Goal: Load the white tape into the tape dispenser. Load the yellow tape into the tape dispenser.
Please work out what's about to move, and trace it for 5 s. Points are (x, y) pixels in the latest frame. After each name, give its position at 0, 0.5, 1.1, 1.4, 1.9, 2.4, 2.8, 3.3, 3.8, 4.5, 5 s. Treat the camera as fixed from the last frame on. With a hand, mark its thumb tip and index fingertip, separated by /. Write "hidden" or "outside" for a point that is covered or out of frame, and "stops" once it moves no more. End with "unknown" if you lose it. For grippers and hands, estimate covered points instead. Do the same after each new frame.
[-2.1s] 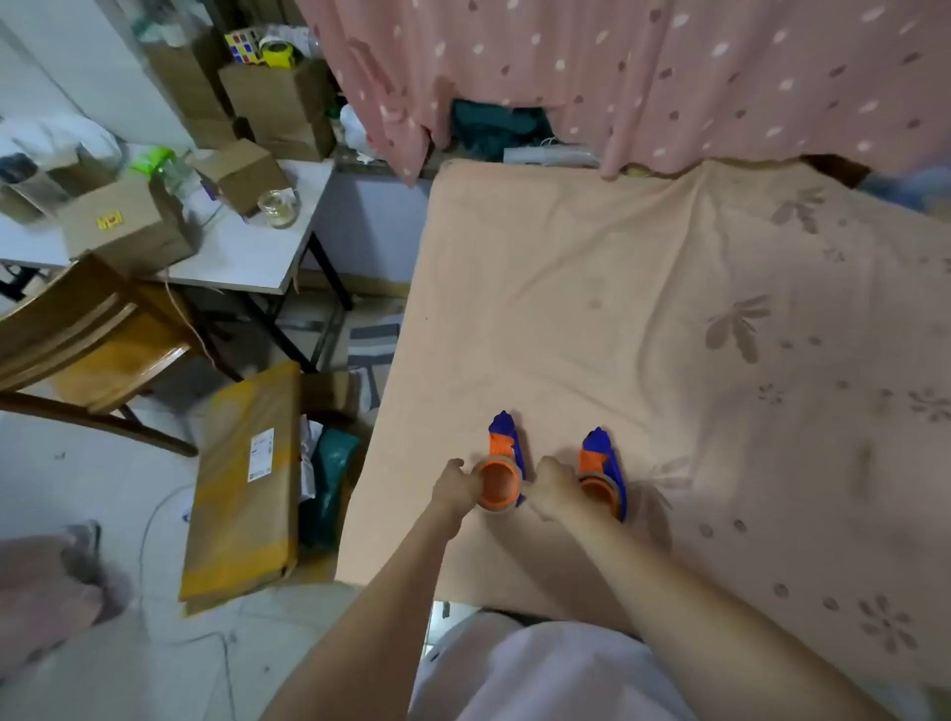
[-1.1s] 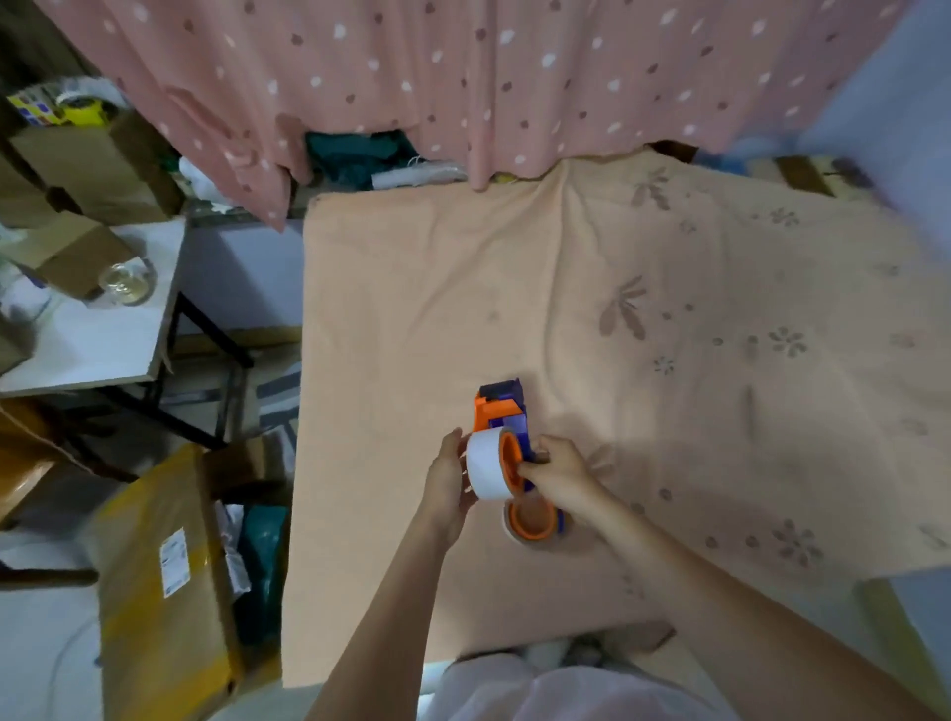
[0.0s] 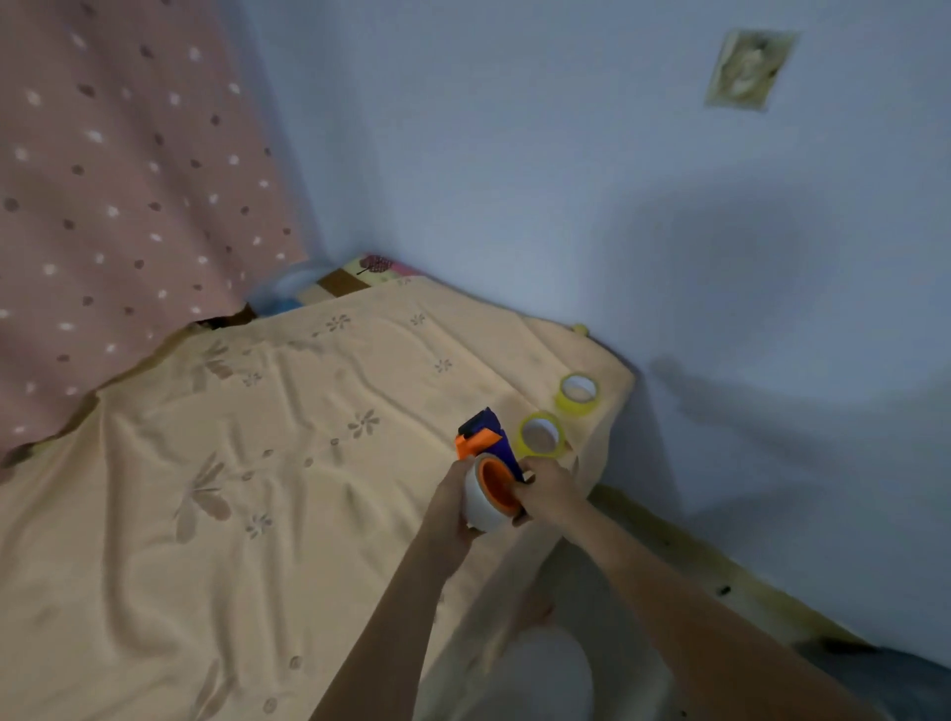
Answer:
orange and blue tape dispenser: (490, 458) (512, 371) (481, 335) (477, 334) (460, 337) (439, 362) (427, 394) (430, 418) (450, 414) (442, 397) (441, 321)
white tape roll: (489, 494) (518, 396) (497, 353) (493, 351) (481, 353) (473, 349) (480, 378) (480, 398) (488, 393) stops
yellow tape roll: (539, 436) (539, 436) (539, 436) (539, 436) (539, 436) (539, 436) (539, 436) (539, 436) (534, 445) (517, 407) (476, 323)
left hand: (479, 450)/(488, 454) (505, 373)/(521, 372) (496, 342)/(495, 341) (491, 335)/(485, 339) (458, 339)/(465, 339) (434, 362)/(442, 366) (424, 388)/(416, 405) (422, 413)/(420, 427) (447, 407)/(444, 424) (448, 396)/(434, 399) (447, 326)/(434, 325)
right hand: (507, 478)/(507, 478) (535, 385)/(539, 388) (501, 338)/(493, 345) (493, 331)/(484, 340) (467, 330)/(454, 327) (475, 357)/(450, 342) (486, 394)/(470, 368) (483, 415)/(470, 382) (526, 458)/(510, 415) (508, 404)/(506, 390) (489, 322)/(457, 307)

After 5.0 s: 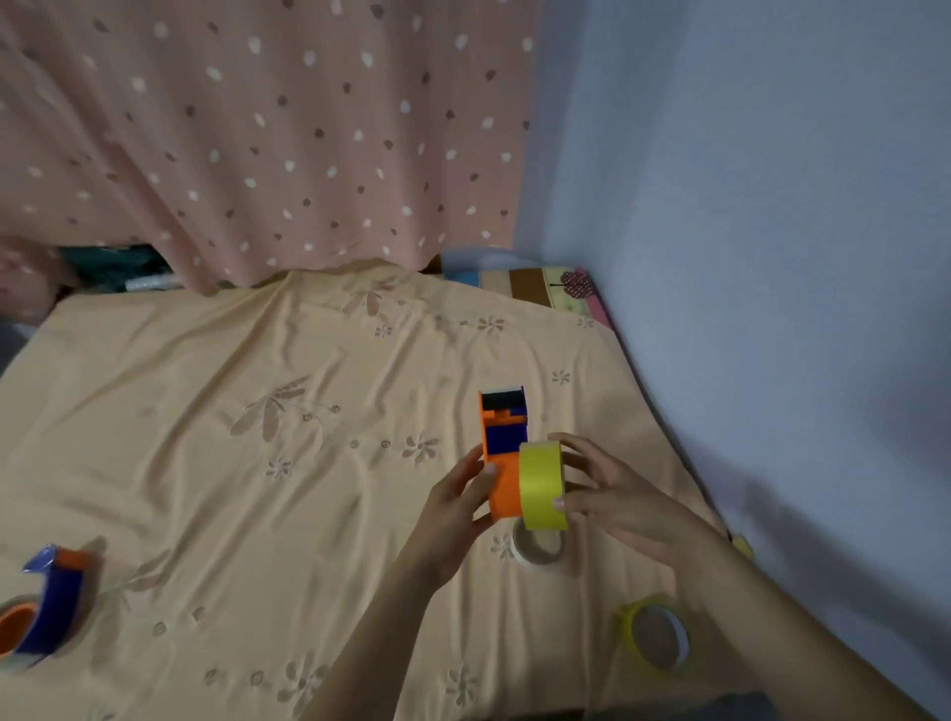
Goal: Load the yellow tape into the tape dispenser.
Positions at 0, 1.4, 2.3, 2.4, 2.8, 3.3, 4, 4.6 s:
orange and blue tape dispenser: (504, 447) (534, 392) (532, 416) (516, 419) (441, 465) (296, 538) outside outside
yellow tape roll: (542, 485) (525, 444) (508, 456) (495, 461) (428, 508) (289, 596) outside outside
left hand: (497, 465)/(498, 441) (552, 488)/(521, 408) (520, 484)/(527, 448) (509, 482)/(514, 450) (416, 498)/(420, 502) (248, 589)/(278, 598) outside outside
right hand: (549, 506)/(542, 442) (520, 432)/(519, 405) (524, 454)/(521, 449) (512, 460)/(510, 453) (445, 499)/(441, 502) (307, 581)/(309, 578) outside outside

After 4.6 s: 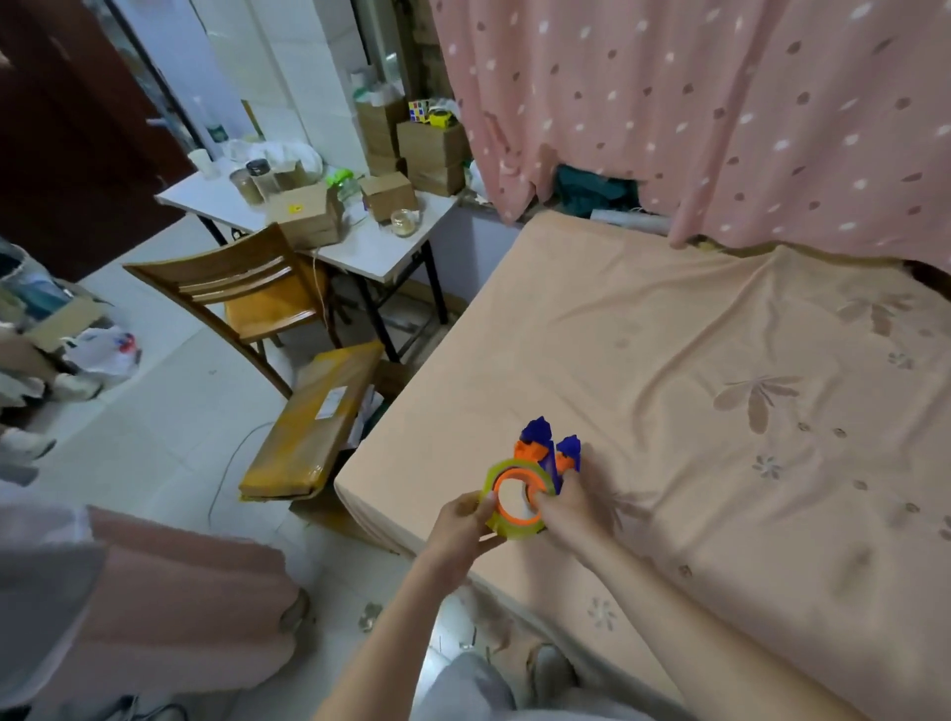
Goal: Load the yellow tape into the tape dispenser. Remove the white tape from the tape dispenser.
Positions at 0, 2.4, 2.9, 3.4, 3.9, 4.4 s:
orange and blue tape dispenser: (529, 464) (469, 428) (469, 428) hidden hidden hidden
orange and blue tape dispenser: (566, 459) (586, 475) (735, 624) outside outside outside
white tape roll: hidden (553, 473) (681, 618) outside outside outside
yellow tape roll: (517, 498) (454, 436) (454, 436) hidden hidden hidden
left hand: (495, 493)/(505, 500) (572, 471)/(580, 459) (706, 590)/(726, 618) outside outside outside
right hand: (536, 490)/(550, 475) (574, 490)/(568, 490) (699, 666)/(703, 655) outside outside outside

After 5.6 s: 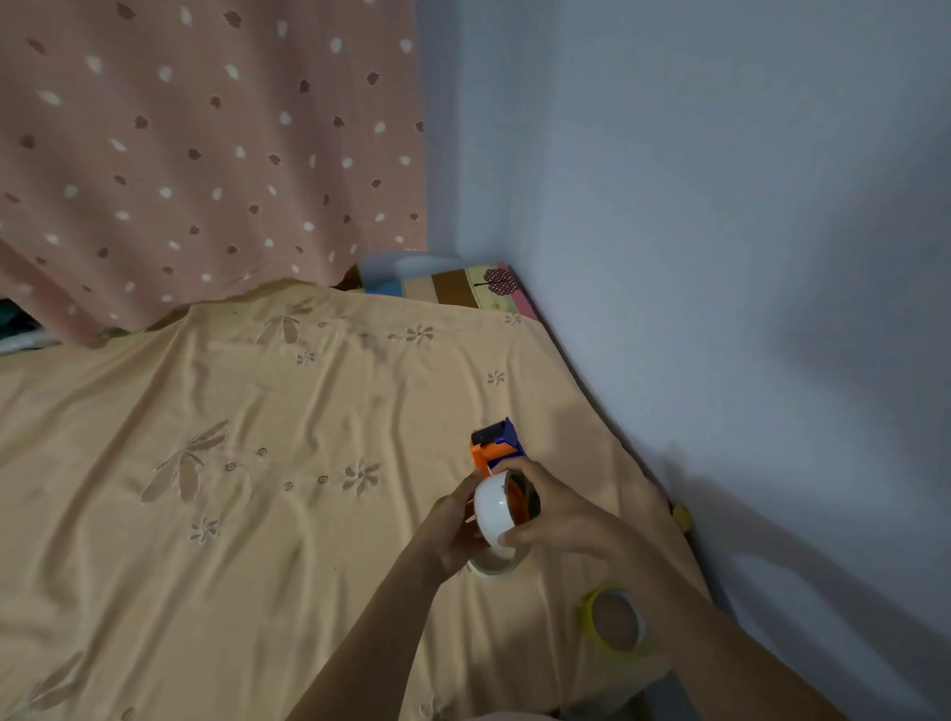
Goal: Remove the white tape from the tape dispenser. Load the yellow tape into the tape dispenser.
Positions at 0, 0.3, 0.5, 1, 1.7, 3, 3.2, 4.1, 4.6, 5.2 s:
orange and blue tape dispenser: (498, 458) (469, 481) (455, 489) (468, 505) (500, 518) (481, 470) (466, 481) (240, 679) outside outside
white tape roll: (504, 508) (528, 473) (565, 488) (567, 528) (580, 533) (580, 533) (580, 533) (580, 533) hidden hidden
yellow tape roll: (612, 618) (612, 618) (612, 618) (612, 618) (607, 615) (466, 515) (452, 526) outside outside outside
left hand: (486, 469)/(501, 485) (454, 475)/(464, 484) (442, 486)/(451, 491) (463, 507)/(468, 508) (512, 530)/(503, 518) (481, 526)/(480, 495) (458, 533)/(463, 505) outside outside outside
right hand: (499, 540)/(493, 470) (516, 480)/(528, 435) (546, 500)/(570, 455) (544, 549)/(573, 502) (588, 640)/(619, 582) (451, 562)/(466, 479) (483, 498)/(508, 453) (268, 702)/(253, 698) outside outside

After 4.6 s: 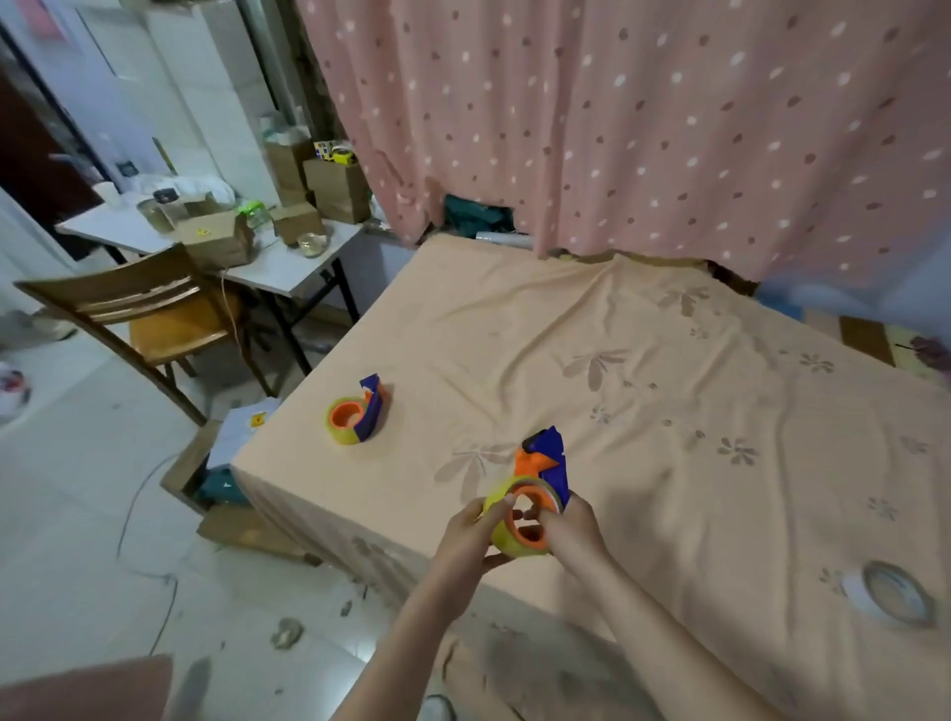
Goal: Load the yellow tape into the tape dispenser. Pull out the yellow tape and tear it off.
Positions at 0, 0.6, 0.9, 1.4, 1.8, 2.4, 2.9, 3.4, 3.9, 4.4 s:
orange and blue tape dispenser: (536, 479) (481, 410) (459, 383) (428, 348) (412, 323) (428, 319) (435, 317) (438, 314) (439, 313) (440, 323)
yellow tape roll: (522, 516) (463, 445) (454, 418) (413, 379) (399, 353) (413, 352) (420, 348) (420, 343) (418, 340) (419, 349)
left hand: (514, 499)/(519, 505) (451, 437)/(458, 429) (433, 392)/(449, 403) (413, 357)/(427, 368) (407, 341)/(416, 333) (427, 337)/(429, 327) (430, 343)/(438, 323) (434, 325)/(443, 325) (429, 336)/(439, 315) (421, 352)/(441, 326)
right hand: (535, 504)/(530, 499) (469, 445)/(461, 447) (452, 428)/(440, 424) (412, 377)/(411, 383) (428, 326)/(430, 315) (418, 327)/(418, 325) (440, 313)/(438, 313) (450, 299)/(443, 297) (469, 290)/(460, 290) (481, 282)/(469, 285)

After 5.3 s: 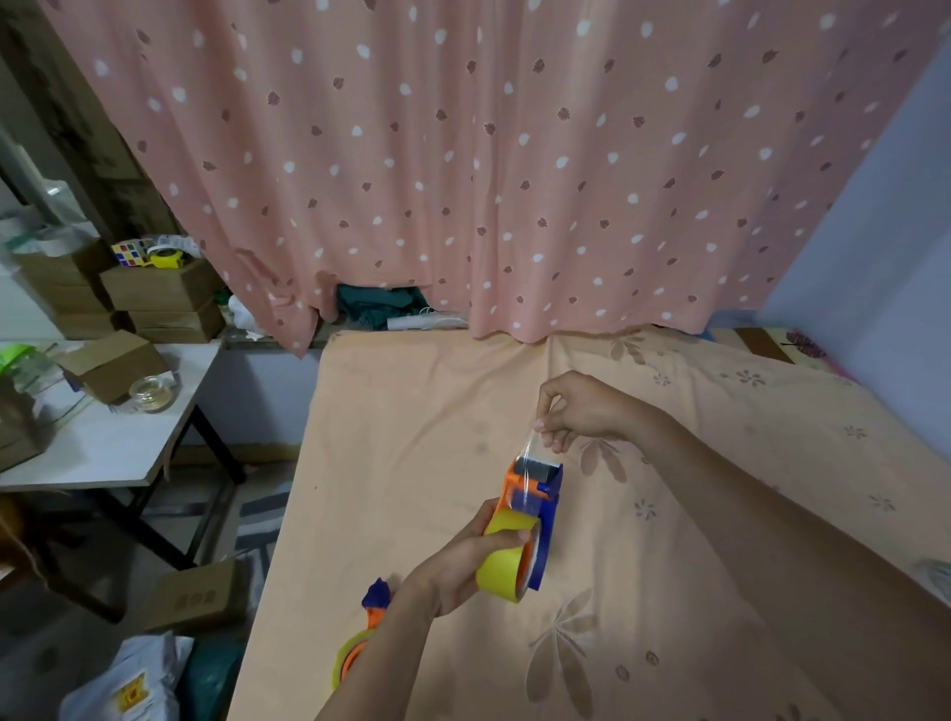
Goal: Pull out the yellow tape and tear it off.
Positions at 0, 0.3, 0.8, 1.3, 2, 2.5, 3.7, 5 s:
orange and blue tape dispenser: (530, 504) (521, 506) (522, 516) (495, 523) (479, 515) (459, 501) (496, 531) hidden
yellow tape roll: (508, 555) (497, 550) (495, 565) (474, 560) (456, 551) (439, 534) (488, 563) hidden
left hand: (535, 541)/(526, 506) (520, 539)/(516, 504) (506, 575)/(519, 532) (458, 532)/(512, 530) (446, 514)/(515, 520) (432, 501)/(495, 502) (477, 525)/(504, 523) unknown
right hand: (539, 426)/(547, 425) (548, 433)/(553, 432) (552, 426)/(553, 413) (551, 422)/(542, 416) (542, 427)/(531, 432) (519, 429)/(517, 428) (513, 547)/(501, 549) unknown

